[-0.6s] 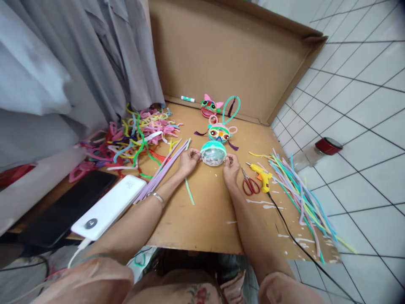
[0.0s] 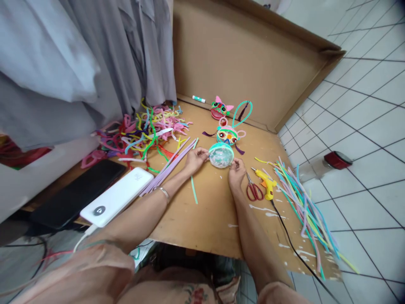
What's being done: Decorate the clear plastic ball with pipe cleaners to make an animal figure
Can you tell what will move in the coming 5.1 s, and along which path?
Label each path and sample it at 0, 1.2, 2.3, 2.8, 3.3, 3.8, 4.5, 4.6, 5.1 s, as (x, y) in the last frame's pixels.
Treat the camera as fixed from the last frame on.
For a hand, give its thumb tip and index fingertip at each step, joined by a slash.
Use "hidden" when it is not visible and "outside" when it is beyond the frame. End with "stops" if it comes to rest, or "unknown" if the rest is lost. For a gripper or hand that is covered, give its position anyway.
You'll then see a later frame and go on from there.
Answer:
light green pipe cleaner: (221, 147) (223, 143) (222, 140) (222, 140) (224, 138) (224, 141) (222, 142) (221, 141) (226, 143)
left hand: (210, 154)/(208, 155) (211, 158)/(212, 152) (210, 159)/(212, 148) (209, 162)/(213, 146) (211, 156)/(213, 142) (213, 162)/(213, 146) (222, 162)/(211, 147) (221, 162)/(210, 145) (219, 163)/(208, 139)

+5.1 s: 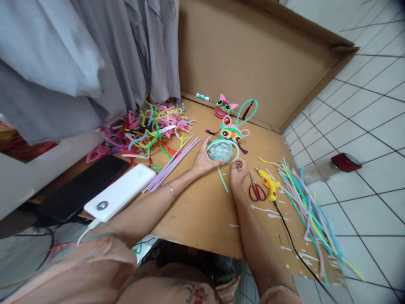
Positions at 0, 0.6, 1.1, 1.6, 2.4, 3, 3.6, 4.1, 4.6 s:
clear plastic ball wrapped with teal pipe cleaners: (220, 152) (219, 151) (222, 152) (220, 147) (214, 143) (222, 152) (224, 152) stops
light green pipe cleaner: (229, 142) (276, 129) (248, 114) (240, 134) (241, 157) hidden hidden hidden hidden
mint green pipe cleaner: (222, 177) (222, 177) (222, 177) (222, 177) (245, 164) hidden hidden hidden hidden
left hand: (222, 162)/(212, 137) (220, 163)/(212, 139) (220, 165)/(215, 143) (220, 158)/(211, 140) (216, 154)/(203, 137) (222, 163)/(213, 142) unknown
right hand: (234, 163)/(235, 162) (240, 162)/(242, 160) (240, 161)/(240, 159) (241, 168)/(240, 165) (255, 179)/(252, 177) (285, 187)/(286, 179) (225, 159)/(235, 148) stops

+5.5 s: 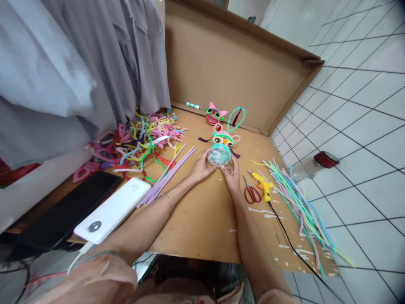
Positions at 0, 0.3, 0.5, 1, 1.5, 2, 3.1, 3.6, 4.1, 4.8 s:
clear plastic ball wrapped with teal pipe cleaners: (219, 155) (219, 155) (219, 156) (219, 156) (219, 155) (219, 155) (219, 155) (221, 156) (218, 161) (219, 165)
lilac pipe cleaner: hidden hidden hidden hidden hidden (192, 152) (228, 169) (234, 194) (263, 204) (255, 209)
left hand: (216, 168)/(212, 149) (216, 168)/(211, 148) (216, 168)/(211, 148) (212, 168)/(211, 149) (190, 159)/(191, 149) (185, 156)/(189, 156) (206, 161)/(208, 153) (226, 169)/(216, 146) (222, 173)/(218, 151) (222, 174)/(214, 152)
right hand: (222, 165)/(231, 156) (222, 165)/(230, 157) (222, 165)/(231, 157) (237, 167)/(232, 168) (234, 166)/(230, 172) (231, 166)/(226, 171) (250, 166)/(247, 157) (240, 162)/(240, 153) (240, 166)/(232, 159) (237, 166)/(232, 160)

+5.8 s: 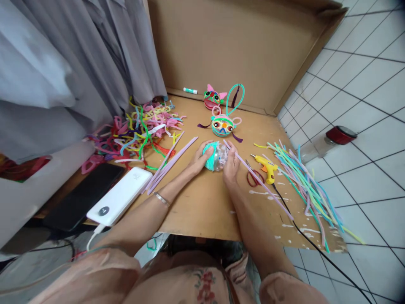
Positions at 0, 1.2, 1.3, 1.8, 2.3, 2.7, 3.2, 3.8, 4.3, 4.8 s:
lilac pipe cleaner: (258, 180) (252, 193) (254, 190) (266, 180) (266, 187) (267, 186) (254, 199) (245, 206) (250, 203) (241, 208)
left hand: (213, 148)/(213, 142) (210, 146)/(209, 143) (219, 156)/(211, 141) (205, 159)/(210, 141) (211, 162)/(210, 142) stops
right hand: (234, 147)/(226, 142) (230, 152)/(223, 145) (233, 152)/(225, 145) (225, 149)/(223, 147) (224, 150)/(221, 148) (224, 150)/(221, 148) (221, 153)/(216, 149) stops

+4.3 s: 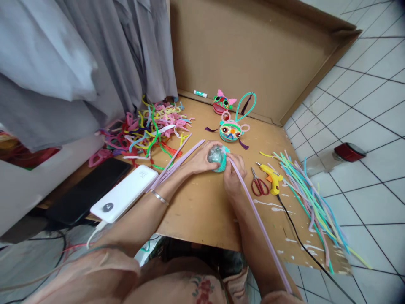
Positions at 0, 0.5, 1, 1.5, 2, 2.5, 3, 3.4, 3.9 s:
clear plastic ball wrapped with teal pipe cleaners: (218, 158) (218, 159) (218, 159) (220, 159) (218, 150) (221, 154) (226, 150) stops
lilac pipe cleaner: (256, 214) (247, 218) (241, 216) (271, 192) (234, 192) (222, 180) stops
left hand: (217, 165)/(222, 147) (217, 165)/(223, 149) (219, 165)/(223, 149) (219, 167)/(222, 145) (224, 163)/(213, 138) (221, 163)/(219, 141) (227, 160)/(220, 140) stops
right hand: (229, 160)/(223, 156) (228, 161)/(223, 155) (227, 161)/(222, 156) (234, 155)/(232, 153) (243, 160)/(237, 150) (233, 158)/(234, 149) stops

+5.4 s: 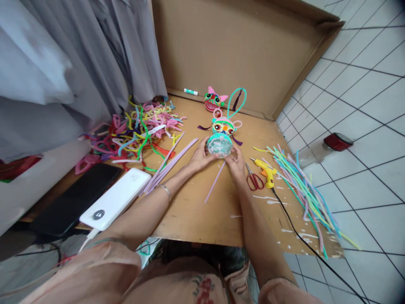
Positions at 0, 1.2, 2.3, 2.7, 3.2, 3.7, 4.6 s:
lilac pipe cleaner: (216, 178) (218, 177) (219, 158) (211, 162) (232, 150) (232, 154) (220, 150)
left hand: (219, 156)/(210, 137) (219, 155)/(209, 135) (211, 151)/(214, 142) (204, 147)/(209, 145) (214, 154)/(214, 155) (223, 166)/(223, 169) (218, 157)/(215, 165)
right hand: (224, 155)/(230, 145) (223, 163)/(229, 167) (219, 159)/(221, 162) (211, 164)/(212, 166) (233, 149)/(235, 151) (241, 146)/(244, 148) (243, 147)/(241, 148)

